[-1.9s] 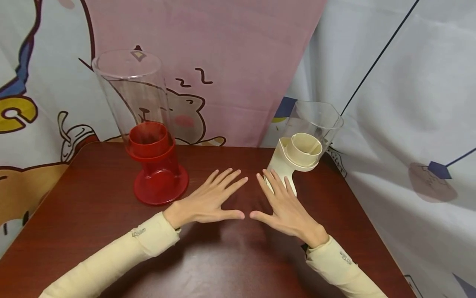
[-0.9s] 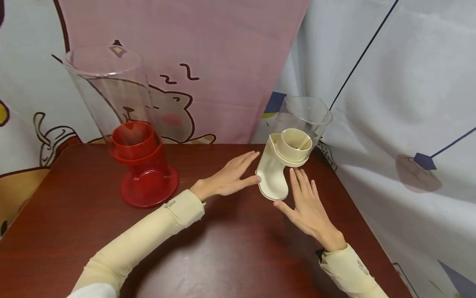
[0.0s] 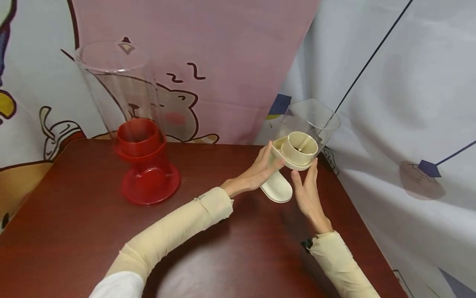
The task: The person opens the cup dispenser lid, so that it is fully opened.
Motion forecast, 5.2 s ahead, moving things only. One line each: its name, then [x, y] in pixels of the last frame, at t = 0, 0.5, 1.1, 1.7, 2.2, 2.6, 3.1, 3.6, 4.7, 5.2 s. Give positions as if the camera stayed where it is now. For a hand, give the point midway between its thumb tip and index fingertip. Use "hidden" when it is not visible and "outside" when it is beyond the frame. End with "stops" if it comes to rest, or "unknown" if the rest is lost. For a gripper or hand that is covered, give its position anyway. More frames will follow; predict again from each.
cream cup dispenser base: [287, 161] [287, 161] [287, 160] [285, 161] [283, 167] [277, 176] [274, 192] [273, 198] stops
small clear flat-sided dispenser cover: [309, 131] [308, 129] [307, 128] [307, 130] [304, 136] [300, 145] [296, 161] [297, 166] stops
left hand: [283, 149] [279, 148] [286, 153] [290, 147] [286, 156] [281, 167] [277, 185] [276, 192] stops
right hand: [311, 163] [315, 156] [312, 150] [301, 149] [298, 159] [294, 170] [291, 189] [292, 196] [318, 161] [319, 161]

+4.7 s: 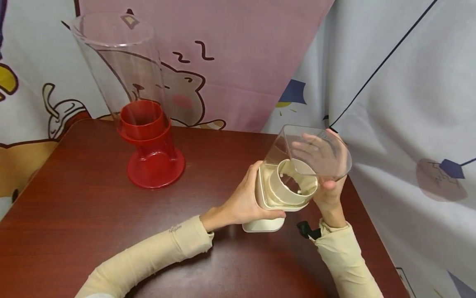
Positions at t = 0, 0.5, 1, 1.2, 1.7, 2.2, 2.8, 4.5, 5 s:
small clear flat-sided dispenser cover: [306, 160] [308, 160] [305, 160] [309, 161] [305, 160] [314, 163] [314, 154] [320, 149] [319, 151]
right hand: [334, 156] [335, 157] [331, 156] [337, 158] [332, 154] [344, 160] [355, 134] [335, 148] [294, 156]

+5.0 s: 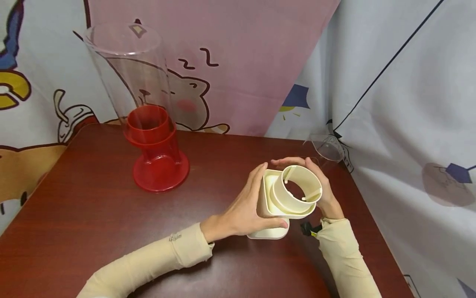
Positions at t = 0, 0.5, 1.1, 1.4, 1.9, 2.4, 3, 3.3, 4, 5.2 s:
cream cup dispenser base: [284, 199] [281, 197] [280, 194] [276, 183] [285, 156] [286, 150] stops
left hand: [283, 193] [273, 175] [280, 171] [274, 149] [286, 125] [287, 120] [262, 147] [245, 159] [184, 171] [130, 143]
right hand: [297, 160] [311, 177] [312, 174] [308, 167] [313, 142] [316, 133] [326, 157] [321, 164] [264, 161] [177, 124]

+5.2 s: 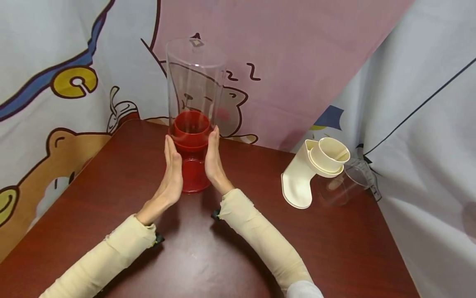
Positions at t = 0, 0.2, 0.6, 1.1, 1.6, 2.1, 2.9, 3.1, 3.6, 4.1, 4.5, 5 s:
red cup dispenser base: [192, 151] [192, 151] [192, 151] [194, 153] [195, 158] [194, 189] [198, 204] [199, 203] [200, 202] [204, 202] stops
tall clear round dispenser cover: [194, 90] [195, 90] [197, 91] [199, 91] [200, 99] [199, 127] [203, 141] [212, 142] [210, 139] [205, 134] [256, 115] [269, 155]
left hand: [178, 142] [175, 142] [176, 129] [172, 126] [181, 123] [179, 151] [193, 192] stops
right hand: [220, 129] [222, 129] [219, 135] [223, 126] [209, 134] [212, 169] [232, 116] [238, 122] [238, 116] [234, 104] [297, 90] [296, 138]

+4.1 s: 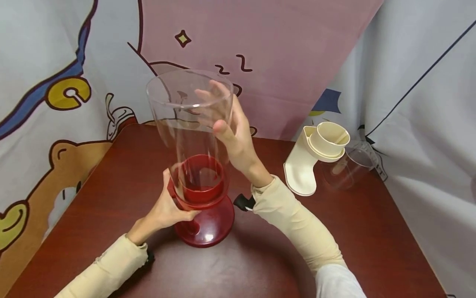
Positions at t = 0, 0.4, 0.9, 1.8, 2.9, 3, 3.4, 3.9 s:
red cup dispenser base: [202, 199] [203, 199] [203, 199] [196, 201] [196, 201] [196, 201] [193, 191] [189, 158]
tall clear round dispenser cover: [193, 132] [248, 108] [266, 147] [262, 150] stops
left hand: [196, 189] [195, 188] [195, 189] [184, 185] [168, 165] [170, 171] [176, 156] [178, 124]
right hand: [218, 98] [286, 78] [291, 127] [265, 149] [208, 166] [205, 161] [198, 161] [194, 132]

